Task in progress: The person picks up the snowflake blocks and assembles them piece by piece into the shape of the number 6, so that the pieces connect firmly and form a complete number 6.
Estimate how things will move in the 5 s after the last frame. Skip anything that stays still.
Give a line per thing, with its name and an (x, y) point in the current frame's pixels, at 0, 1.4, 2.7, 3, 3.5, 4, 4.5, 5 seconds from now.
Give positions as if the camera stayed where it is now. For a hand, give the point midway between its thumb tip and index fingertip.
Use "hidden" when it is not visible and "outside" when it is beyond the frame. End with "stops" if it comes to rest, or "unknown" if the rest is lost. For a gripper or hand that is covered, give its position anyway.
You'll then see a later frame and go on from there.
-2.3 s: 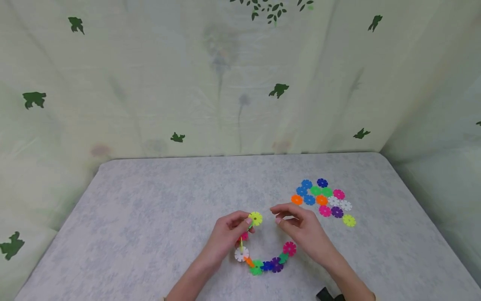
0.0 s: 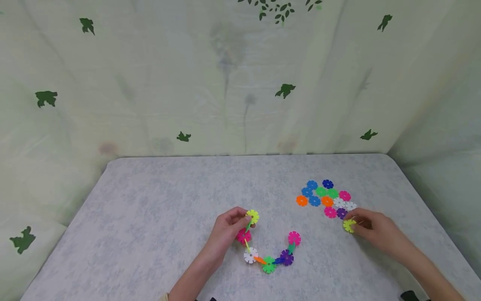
multicolored snowflake block chain: (268, 265) (272, 268) (277, 262) (274, 258) (264, 255) (258, 256) stops
yellow snowflake block: (349, 226) (277, 218) (264, 214) (261, 212) (251, 208) (252, 210) stops
right hand: (340, 225) (271, 218) (263, 215) (275, 207) (305, 199) (329, 205) (333, 216) (332, 216)

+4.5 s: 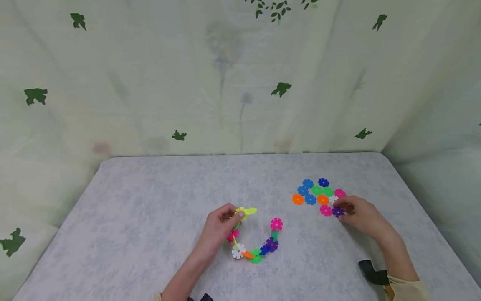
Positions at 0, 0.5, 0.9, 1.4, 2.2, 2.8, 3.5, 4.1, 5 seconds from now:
multicolored snowflake block chain: (254, 256) (254, 256) (255, 256) (255, 258) (258, 261) (259, 261) (262, 268) stops
yellow snowflake block: (250, 212) (250, 211) (251, 212) (254, 215) (258, 218) (258, 221) (250, 223) (244, 225) (243, 226)
purple snowflake block: (338, 212) (338, 213) (323, 206) (289, 209) (270, 216) (269, 219) (261, 224) (250, 216) (250, 217)
left hand: (237, 214) (237, 215) (238, 215) (240, 217) (244, 221) (244, 224) (252, 222) (242, 217) (241, 218)
right hand: (329, 214) (328, 214) (313, 206) (282, 207) (264, 215) (262, 217) (256, 220) (291, 205) (316, 213)

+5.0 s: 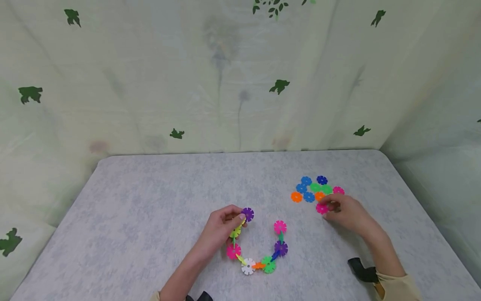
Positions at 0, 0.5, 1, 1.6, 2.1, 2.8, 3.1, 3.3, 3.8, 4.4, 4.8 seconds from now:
pink snowflake block: (322, 208) (322, 214) (307, 211) (271, 216) (264, 218) (262, 221) (262, 220) (259, 218) (256, 216) stops
right hand: (315, 211) (314, 215) (300, 211) (267, 216) (259, 220) (256, 224) (257, 221) (263, 216) (281, 218) (280, 216) (290, 201)

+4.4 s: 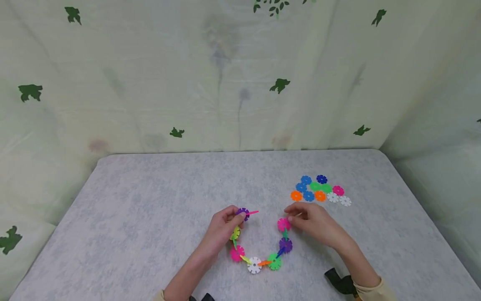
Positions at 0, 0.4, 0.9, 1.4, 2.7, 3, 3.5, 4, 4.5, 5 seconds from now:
multicolored snowflake block chain: (265, 263) (264, 263) (264, 262) (265, 263) (266, 265) (265, 266) (270, 265) (269, 264) (270, 265) (274, 266)
orange snowflake block: (296, 196) (296, 196) (297, 196) (297, 200) (269, 213) (265, 215) (265, 215) (261, 212) stops
right hand: (280, 215) (290, 200) (289, 198) (289, 199) (263, 210) (260, 215) (263, 212) (294, 198) (300, 196) (299, 198)

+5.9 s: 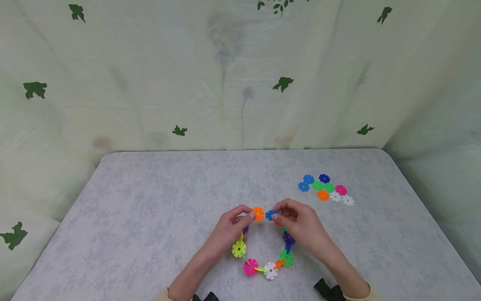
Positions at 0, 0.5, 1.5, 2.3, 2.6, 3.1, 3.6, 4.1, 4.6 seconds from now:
multicolored snowflake block chain: (279, 264) (281, 265) (282, 264) (281, 258) (281, 259) (278, 264) (277, 255) (269, 250) (269, 246)
purple snowflake block: (245, 228) (244, 231) (242, 231) (238, 231) (239, 231) (237, 231) (237, 229) (233, 226) hidden
orange snowflake block: (258, 214) (255, 216) (253, 215) (247, 213) (248, 214) (246, 214) (247, 214) (243, 210) (244, 210)
light blue snowflake block: (271, 215) (266, 216) (264, 214) (258, 212) (259, 211) (257, 215) (257, 213) (254, 210) (254, 210)
left hand: (249, 216) (248, 218) (245, 217) (241, 215) (242, 215) (241, 216) (241, 216) (238, 213) (239, 214)
right hand: (266, 216) (262, 219) (270, 222) (263, 212) (263, 212) (259, 217) (266, 210) (299, 190) (296, 185)

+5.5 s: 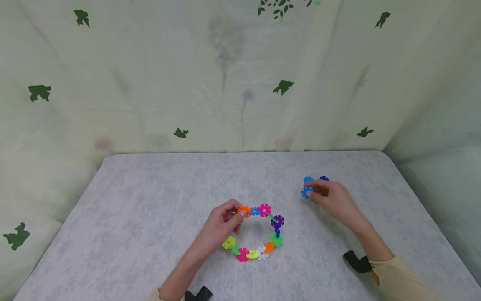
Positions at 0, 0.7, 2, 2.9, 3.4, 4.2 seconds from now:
multicolored snowflake block chain: (269, 247) (272, 239) (273, 243) (271, 234) stops
orange snowflake block: (244, 212) (248, 211) (257, 221) (244, 209) stops
light blue snowflake block: (307, 192) (285, 203) (268, 219) (253, 201) stops
left hand: (239, 214) (243, 215) (254, 227) (240, 212) stops
right hand: (299, 191) (280, 200) (261, 216) (291, 190) (305, 180) (301, 180)

